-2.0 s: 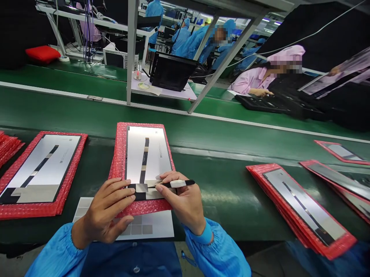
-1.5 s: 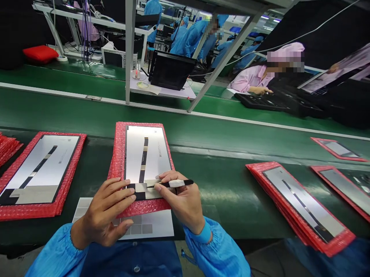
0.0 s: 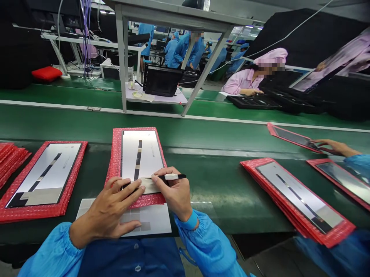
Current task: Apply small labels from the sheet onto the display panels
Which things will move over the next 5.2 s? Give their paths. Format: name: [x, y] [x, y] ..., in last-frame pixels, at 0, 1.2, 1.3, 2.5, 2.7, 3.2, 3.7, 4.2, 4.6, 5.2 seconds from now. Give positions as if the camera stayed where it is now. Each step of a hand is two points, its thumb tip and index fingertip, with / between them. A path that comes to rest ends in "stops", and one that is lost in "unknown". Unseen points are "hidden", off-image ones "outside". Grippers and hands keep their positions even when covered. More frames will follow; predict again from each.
black tweezers with white band: [166, 177] [167, 178] [167, 178] [167, 178] [167, 179] [166, 179] [167, 178] [168, 178] [183, 175] [183, 177]
left hand: [139, 218]/[145, 188] [125, 220]/[139, 191] [122, 218]/[135, 190] [125, 216]/[130, 183] [123, 220]/[130, 187] [124, 220]/[131, 185] [127, 220]/[136, 185] [123, 193]/[123, 170] [117, 167]/[113, 161] [120, 161]/[115, 168]
right hand: [153, 176]/[157, 177] [155, 176]/[158, 177] [155, 176]/[158, 177] [154, 177]/[157, 178] [154, 177]/[157, 178] [154, 177]/[157, 178] [154, 177]/[157, 178] [157, 177]/[159, 178] [172, 175]/[172, 180] [164, 179]/[168, 176]

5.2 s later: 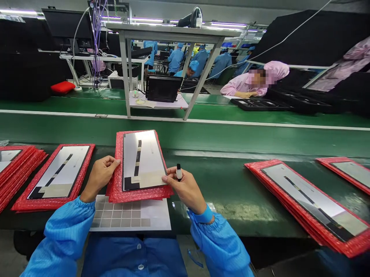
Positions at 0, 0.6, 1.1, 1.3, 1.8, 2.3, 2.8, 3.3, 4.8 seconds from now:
black tweezers with white band: [179, 173] [176, 173] [174, 174] [174, 177] [196, 182] stops
display panel on red bubble wrap: [142, 159] [140, 160] [140, 161] [141, 161] [140, 159] [138, 158] [56, 168] [61, 170] [62, 171]
small gray square label: [135, 180] [132, 180] [133, 180] [133, 180] [132, 177] [126, 175] [35, 187] [40, 189] hidden
left hand: [122, 159]/[118, 166] [122, 159]/[118, 165] [121, 158]/[118, 165] [121, 158]/[117, 165] [122, 153]/[117, 160] [126, 156]/[124, 153] [47, 166]/[43, 167] [49, 159]/[40, 166] [92, 159]/[86, 147]
right hand: [160, 175]/[165, 174] [159, 176]/[164, 174] [159, 176]/[163, 175] [161, 175]/[165, 180] [186, 174]/[186, 180] stops

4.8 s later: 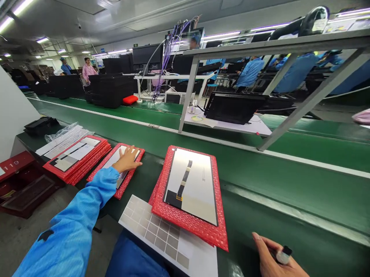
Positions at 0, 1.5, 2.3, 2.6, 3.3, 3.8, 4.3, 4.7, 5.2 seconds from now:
black tweezers with white band: [282, 256] outside outside outside outside outside outside outside [273, 256]
small yellow tape strip: hidden [213, 264] [213, 264] [213, 264] [213, 264] [213, 264] [213, 263] [229, 264] [214, 230]
left hand: [139, 163]/[137, 151] [170, 270]/[182, 251] outside/[222, 276] outside/[223, 276] outside/[223, 276] outside/[221, 275] outside/[222, 275] outside [167, 215]/[176, 208]
right hand: [253, 233]/[255, 239] outside [230, 265]/[228, 262] [229, 265]/[229, 264] [229, 265]/[229, 264] [229, 264]/[228, 264] [229, 266]/[229, 265] outside [235, 234]/[248, 239]

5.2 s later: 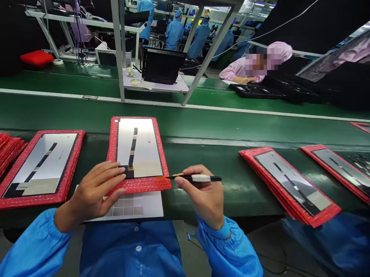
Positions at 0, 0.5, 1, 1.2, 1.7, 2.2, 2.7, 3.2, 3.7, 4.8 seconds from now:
black tweezers with white band: [195, 178] [153, 161] [154, 161] [154, 161] [153, 161] [153, 161] [153, 160] [152, 161] [152, 161] [159, 157]
small yellow tape strip: [161, 179] [132, 168] [132, 169] [132, 170] [132, 170] [132, 170] [132, 170] [133, 170] [133, 170] hidden
left hand: [121, 190]/[127, 181] [117, 188]/[124, 175] [117, 187]/[124, 175] [118, 187]/[125, 174] [119, 188]/[125, 175] [118, 188]/[125, 175] [118, 188]/[125, 174] [119, 189]/[124, 175] [119, 189]/[125, 176] [132, 208]/[137, 174]
right hand: [174, 176]/[182, 174] [137, 162]/[144, 163] [139, 162]/[146, 162] [140, 162]/[146, 163] [140, 162]/[146, 163] [139, 162]/[146, 163] [139, 161]/[145, 162] [139, 162]/[146, 163] [139, 162]/[145, 164] [141, 157]/[150, 157]

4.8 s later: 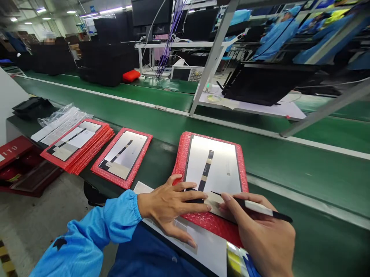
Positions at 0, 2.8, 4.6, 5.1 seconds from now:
black tweezers with white band: [253, 206] outside hidden hidden
left hand: [195, 246]/[208, 208] [197, 254]/[195, 242] outside/[208, 258] unknown
right hand: [222, 192]/[232, 196] [258, 259]/[260, 264] unknown

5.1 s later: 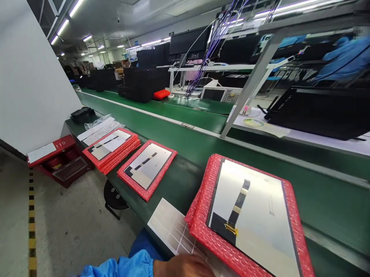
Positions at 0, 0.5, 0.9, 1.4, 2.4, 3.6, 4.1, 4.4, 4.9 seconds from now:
black tweezers with white band: hidden outside outside [299, 259] [298, 258] [294, 258] [307, 261] [308, 261] [311, 262]
small gray square label: hidden outside [254, 245] [235, 234] stops

